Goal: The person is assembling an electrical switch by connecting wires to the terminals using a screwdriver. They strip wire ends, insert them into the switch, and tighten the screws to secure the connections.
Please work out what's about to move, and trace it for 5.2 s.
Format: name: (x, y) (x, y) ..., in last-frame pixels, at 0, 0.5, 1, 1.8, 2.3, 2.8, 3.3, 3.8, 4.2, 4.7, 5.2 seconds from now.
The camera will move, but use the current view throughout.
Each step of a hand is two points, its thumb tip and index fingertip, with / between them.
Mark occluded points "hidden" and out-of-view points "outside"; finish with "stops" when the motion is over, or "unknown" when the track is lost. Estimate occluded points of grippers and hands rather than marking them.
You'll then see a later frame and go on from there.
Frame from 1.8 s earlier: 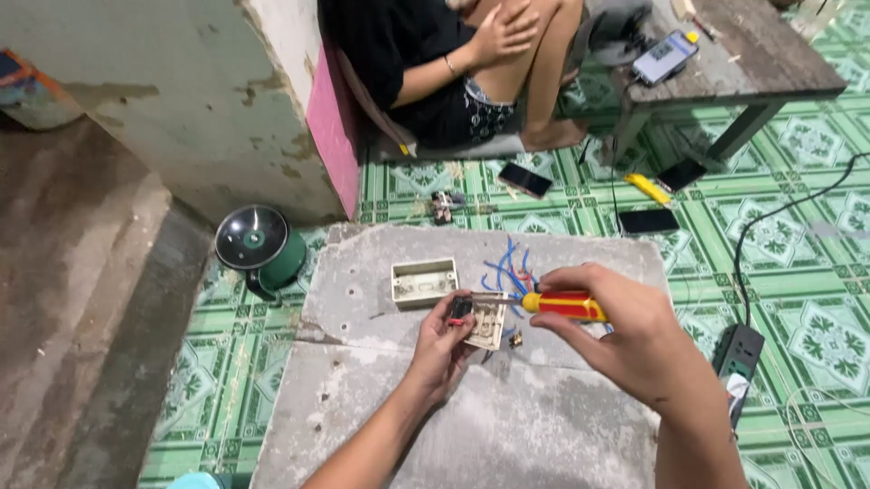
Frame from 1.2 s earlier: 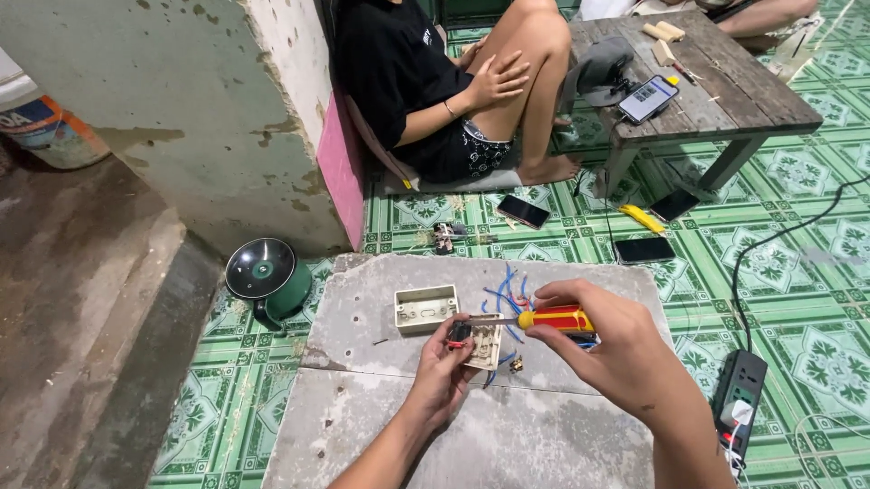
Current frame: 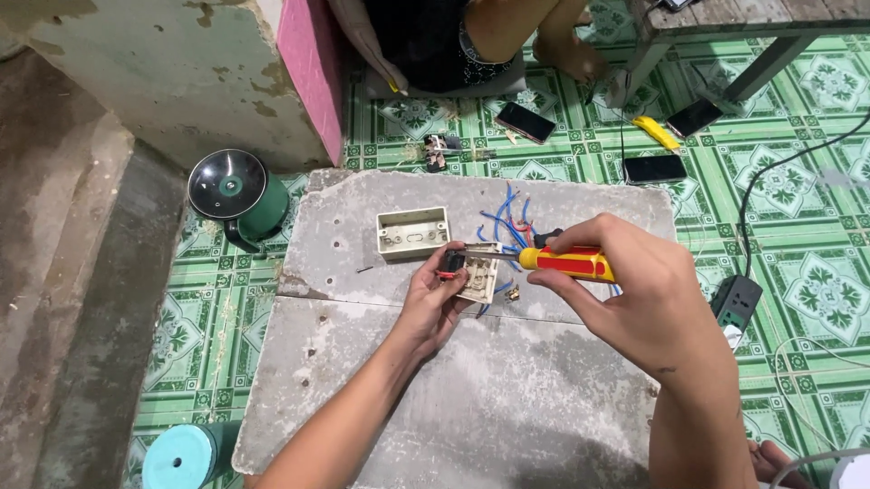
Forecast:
red and yellow screwdriver: (533, 258) (538, 259) (534, 261) (579, 366) (575, 398) (565, 394) (569, 389) (617, 297) (585, 88) (629, 199) (604, 351)
cream switch plate with black module and red wire: (473, 273) (474, 279) (471, 278) (492, 306) (489, 330) (485, 326) (490, 319) (490, 306) (486, 325) (483, 313) (494, 301)
left hand: (466, 279)/(462, 243) (466, 286)/(465, 247) (462, 284)/(460, 248) (477, 296)/(474, 273) (478, 322)/(477, 299) (474, 317)/(475, 296) (481, 309)/(481, 288) (477, 298)/(481, 265) (480, 316)/(485, 296) (480, 304)/(487, 286) (492, 289)/(496, 269)
right hand: (538, 278)/(558, 250) (543, 274)/(562, 249) (537, 276)/(565, 248) (591, 395)/(582, 366) (583, 423)/(567, 385) (570, 421)/(566, 372) (567, 420)/(570, 367) (610, 331)/(633, 282) (581, 106)/(597, 84) (631, 227)/(637, 190) (602, 382)/(606, 344)

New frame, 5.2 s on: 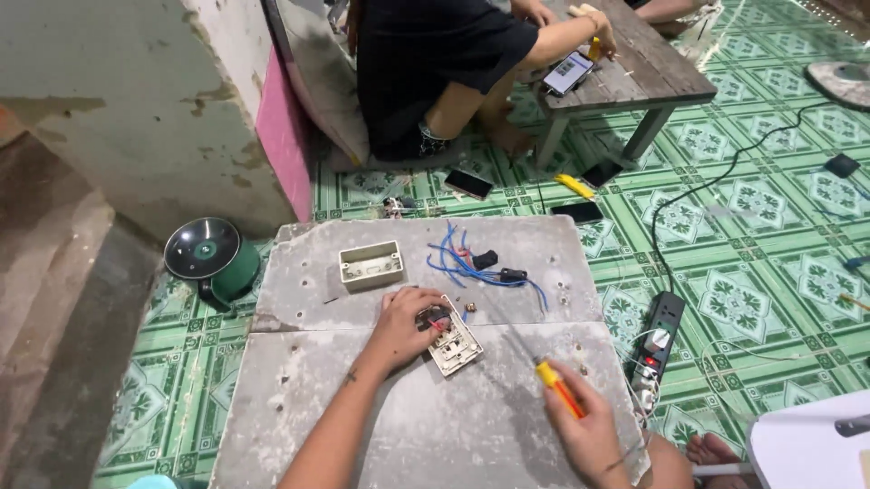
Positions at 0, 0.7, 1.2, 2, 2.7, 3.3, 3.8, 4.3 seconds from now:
red and yellow screwdriver: (545, 371) (535, 383) (551, 421) (528, 399) (513, 424) outside outside outside
cream switch plate with black module and red wire: (447, 337) (431, 337) (410, 443) (429, 340) (437, 364) (445, 413) stops
left hand: (444, 326)/(446, 309) (437, 331)/(441, 309) (417, 433)/(420, 414) (423, 329)/(422, 315) (430, 358)/(432, 337) (442, 403)/(443, 377) (446, 404)/(450, 384) (448, 403)/(450, 385)
right hand: (547, 399)/(546, 365) (540, 408)/(543, 386) (558, 450)/(557, 423) (532, 429)/(533, 395) (521, 455)/(517, 416) outside/(542, 481) outside outside

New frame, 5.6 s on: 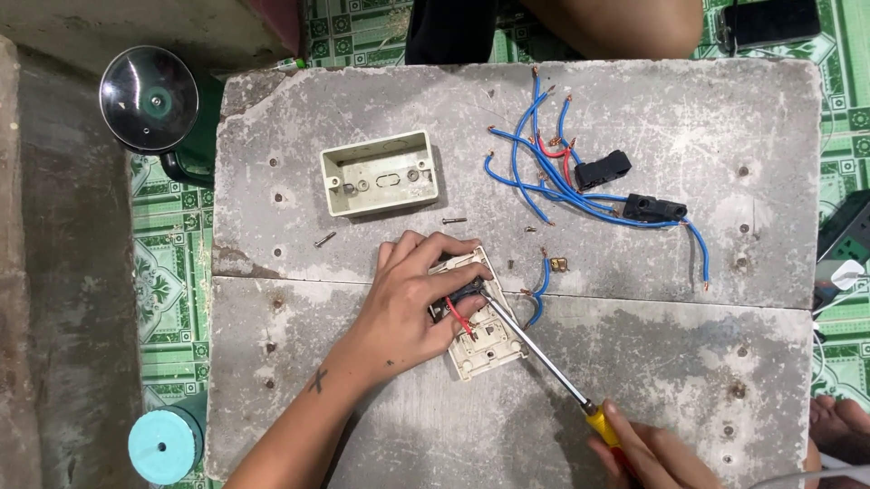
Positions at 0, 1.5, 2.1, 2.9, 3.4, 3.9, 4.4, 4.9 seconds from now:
red and yellow screwdriver: (598, 418) (583, 367) (580, 299) (665, 306) (689, 344) (692, 389) (699, 393) (698, 381)
cream switch plate with black module and red wire: (476, 315) (464, 282) (462, 215) (451, 194) (463, 231) (468, 265) (483, 391) (436, 447)
left hand: (484, 301)/(490, 275) (467, 265)/(470, 236) (464, 199)/(463, 167) (442, 195)/(438, 121) (427, 273)/(407, 209) (456, 245)/(428, 199) (449, 262)/(442, 238) (408, 248)/(387, 229)
right hand: (596, 443)/(610, 408) (571, 392)/(584, 345) (583, 323)/(599, 294) (661, 319)/(678, 299) (681, 354)/(704, 338) (688, 397)/(702, 391) (695, 403)/(709, 396) (693, 391)/(711, 383)

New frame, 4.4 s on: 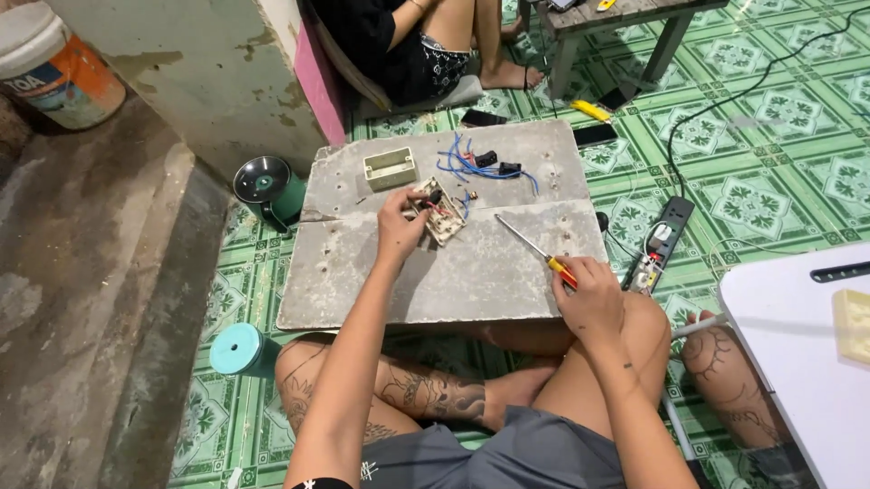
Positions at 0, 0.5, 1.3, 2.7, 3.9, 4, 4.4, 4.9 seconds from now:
red and yellow screwdriver: (553, 262) (552, 258) (558, 245) (584, 241) (630, 348) (629, 349) (618, 348) (528, 354)
cream switch plate with black module and red wire: (438, 212) (418, 216) (384, 271) stops
worn grey lap table: (443, 217) (443, 217) (447, 208) (448, 214) (456, 284) stops
left hand: (427, 213)/(424, 197) (408, 217)/(399, 207) (335, 279)/(320, 268) (317, 287)/(297, 275) (295, 357)/(271, 335) (296, 358)/(272, 336) (293, 360)/(271, 337) (387, 321)/(377, 282)
right hand: (556, 273)/(556, 260) (554, 269)/(556, 255) (560, 257)/(563, 245) (589, 251)/(596, 247) (621, 363)/(643, 351) (621, 363)/(644, 352) (611, 364)/(629, 353) (529, 367)/(540, 351)

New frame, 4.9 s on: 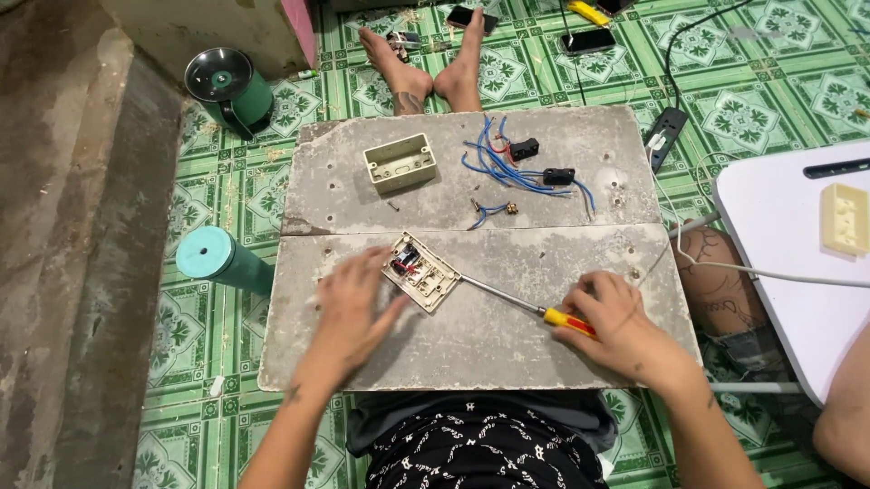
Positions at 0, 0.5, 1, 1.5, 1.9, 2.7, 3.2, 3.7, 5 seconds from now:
red and yellow screwdriver: (551, 315) (550, 317) (550, 317) (550, 317) (526, 293) (512, 259) (510, 263) (509, 259) (518, 239)
cream switch plate with black module and red wire: (420, 272) (430, 246) (442, 244) (438, 257) (437, 249) (438, 251) (431, 257) (431, 254) (439, 235)
small metal screw: (542, 254) (526, 246) (503, 236) (449, 217) stops
left hand: (412, 294)/(396, 247) (418, 242)/(423, 223) (429, 224)/(433, 210) (421, 247)/(429, 223) (417, 234)/(422, 227) (413, 236)/(423, 226) (403, 253)/(426, 230) (405, 251)/(426, 231) (420, 246)/(421, 207)
right hand: (557, 334)/(567, 316) (528, 243)/(536, 242) (507, 239)/(506, 234) (511, 314)/(530, 302) (515, 302)/(515, 293) (521, 270)/(498, 245) (517, 277)/(492, 258) (513, 271)/(492, 253) (527, 251)/(514, 233)

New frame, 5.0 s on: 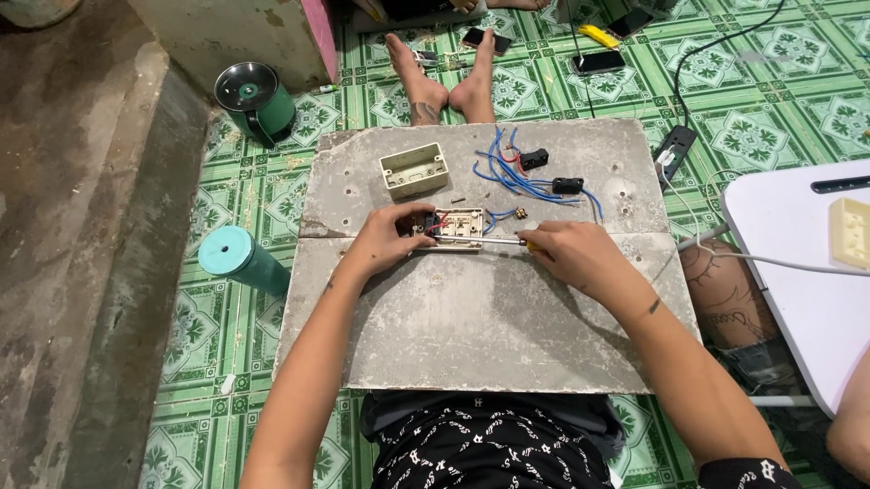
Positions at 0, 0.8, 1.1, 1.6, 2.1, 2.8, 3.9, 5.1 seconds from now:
left hand: (432, 246)/(435, 210) (435, 251)/(437, 216) (435, 250)/(438, 215) (437, 249)/(436, 214) (435, 249)/(437, 213) (434, 248)/(436, 212) (437, 247)/(437, 211) (435, 247)/(431, 231)
right hand: (537, 253)/(524, 236) (540, 270)/(541, 271) (539, 266)/(531, 265) (535, 258)/(533, 243) (539, 259)/(542, 247) (535, 259)/(539, 249) (540, 259)/(540, 241) (535, 250)/(535, 240)

